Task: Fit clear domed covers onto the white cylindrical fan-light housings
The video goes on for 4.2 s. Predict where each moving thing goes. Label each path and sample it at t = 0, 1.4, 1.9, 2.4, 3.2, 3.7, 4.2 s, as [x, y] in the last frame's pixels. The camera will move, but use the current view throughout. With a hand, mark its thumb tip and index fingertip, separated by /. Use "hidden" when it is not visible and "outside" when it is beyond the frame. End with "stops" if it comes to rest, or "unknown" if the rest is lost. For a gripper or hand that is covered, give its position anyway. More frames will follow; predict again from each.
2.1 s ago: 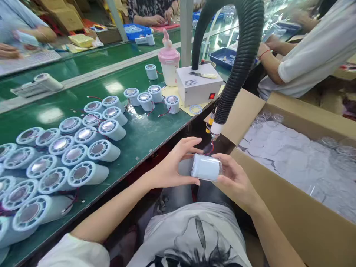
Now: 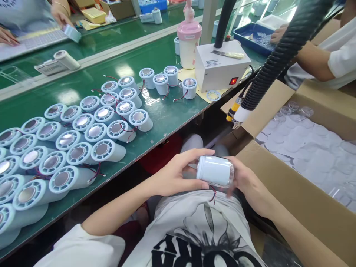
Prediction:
white cylindrical fan-light housing: [213, 171] hidden [105, 65] stops
white cylindrical fan-light housing: [141, 120] [141, 120] [141, 120] [151, 127] [187, 165] [195, 163] [197, 171]
clear domed cover: [222, 172] hidden [107, 69] stops
clear domed cover: hidden hidden hidden [242, 159] [204, 164] [196, 163] [200, 172]
right hand: [235, 172]/[216, 169] [333, 180]/[336, 182] unknown

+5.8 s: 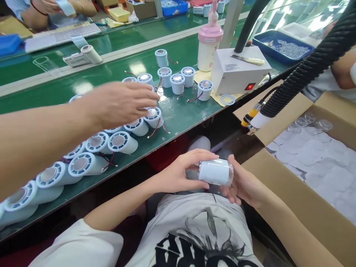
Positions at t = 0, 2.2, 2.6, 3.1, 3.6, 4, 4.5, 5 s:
white cylindrical fan-light housing: [214, 172] [125, 61] stops
white cylindrical fan-light housing: [154, 117] [170, 129] [186, 180] [188, 177] [197, 160] [196, 171] [199, 163] [205, 167]
clear domed cover: [224, 173] [126, 65] stops
clear domed cover: hidden [257, 167] [207, 159] [213, 158] [214, 163] [216, 167] [210, 169] [214, 169]
left hand: [209, 192]/[220, 158] [175, 124]/[176, 127] [201, 171]/[196, 178] [201, 168]/[201, 174] [208, 178]/[207, 153] [204, 168]/[207, 168] [208, 172]/[209, 159] [206, 183]/[213, 154]
right hand: [226, 154]/[215, 184] [264, 166]/[241, 162] [210, 165]/[198, 157] [215, 164]/[205, 161] [212, 162]/[210, 166] [216, 171]/[213, 167] [209, 172]/[208, 176] [224, 158]/[225, 166]

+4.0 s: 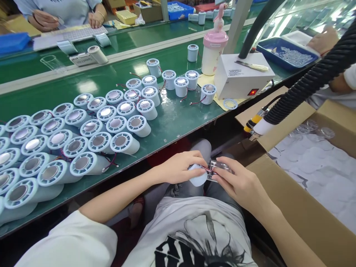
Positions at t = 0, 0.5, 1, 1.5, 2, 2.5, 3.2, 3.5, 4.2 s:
white cylindrical fan-light housing: [197, 175] [200, 167] [207, 171] [207, 171] [208, 174] [209, 174] [209, 176] [212, 180] [206, 173]
clear domed cover: [218, 171] [211, 173] [215, 173] [217, 172] [218, 175] [218, 177] [220, 179] [222, 182] [216, 176]
left hand: [206, 172]/[208, 172] [210, 176]/[210, 162] [207, 187]/[215, 158] [206, 192]/[215, 155] [205, 197]/[217, 158] [204, 198]/[216, 159] [205, 200]/[216, 158] [205, 203]/[220, 165] [206, 190]/[210, 160]
right hand: [217, 176]/[214, 172] [210, 176]/[209, 180] [226, 163]/[226, 171] [217, 187]/[218, 162] [221, 181]/[219, 164] [223, 163]/[218, 172] [225, 163]/[216, 175] [229, 167]/[219, 176] [221, 180]/[223, 163]

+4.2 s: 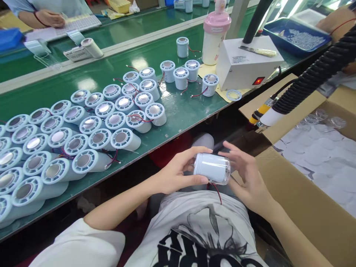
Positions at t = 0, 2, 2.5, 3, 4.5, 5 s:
white cylindrical fan-light housing: [210, 168] hidden [174, 46] stops
white cylindrical fan-light housing: [156, 113] [156, 113] [156, 113] [180, 140] [208, 165] [208, 168]
clear domed cover: [220, 170] hidden [175, 51] stops
clear domed cover: hidden hidden hidden [246, 173] [217, 166] [219, 168]

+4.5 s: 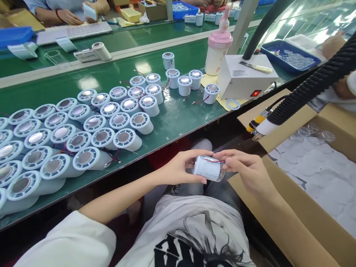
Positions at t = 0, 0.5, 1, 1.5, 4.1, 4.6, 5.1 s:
white cylindrical fan-light housing: [207, 168] [207, 171] [209, 174] [208, 175] [155, 42] stops
white cylindrical fan-light housing: [142, 123] [142, 123] [142, 123] [142, 123] [142, 123] [135, 127] [169, 150]
clear domed cover: [216, 171] [217, 173] [219, 174] [218, 176] [156, 50] stops
left hand: [209, 186]/[215, 156] [205, 193]/[214, 156] [205, 195]/[216, 158] [202, 198]/[215, 160] [152, 65]/[147, 69] [149, 128]/[131, 120] [172, 132]/[176, 139]
right hand: [224, 162]/[223, 170] [218, 183]/[216, 163] [222, 176]/[218, 163] [223, 165]/[217, 168] [313, 122]/[305, 129] unknown

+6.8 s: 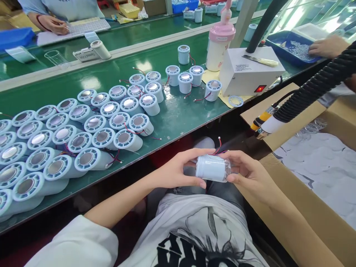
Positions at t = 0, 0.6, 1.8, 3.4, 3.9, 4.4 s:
white cylindrical fan-light housing: [211, 168] [211, 172] [212, 169] [138, 42] [148, 51] [148, 51]
clear domed cover: [221, 170] [221, 174] [223, 171] [141, 50] [150, 57] [150, 57]
left hand: [208, 190]/[217, 151] [207, 193]/[218, 156] [210, 188]/[216, 155] [144, 9]/[152, 22] [139, 135]/[146, 127] unknown
right hand: [224, 176]/[220, 159] [227, 165]/[220, 162] [224, 163]/[220, 170] unknown

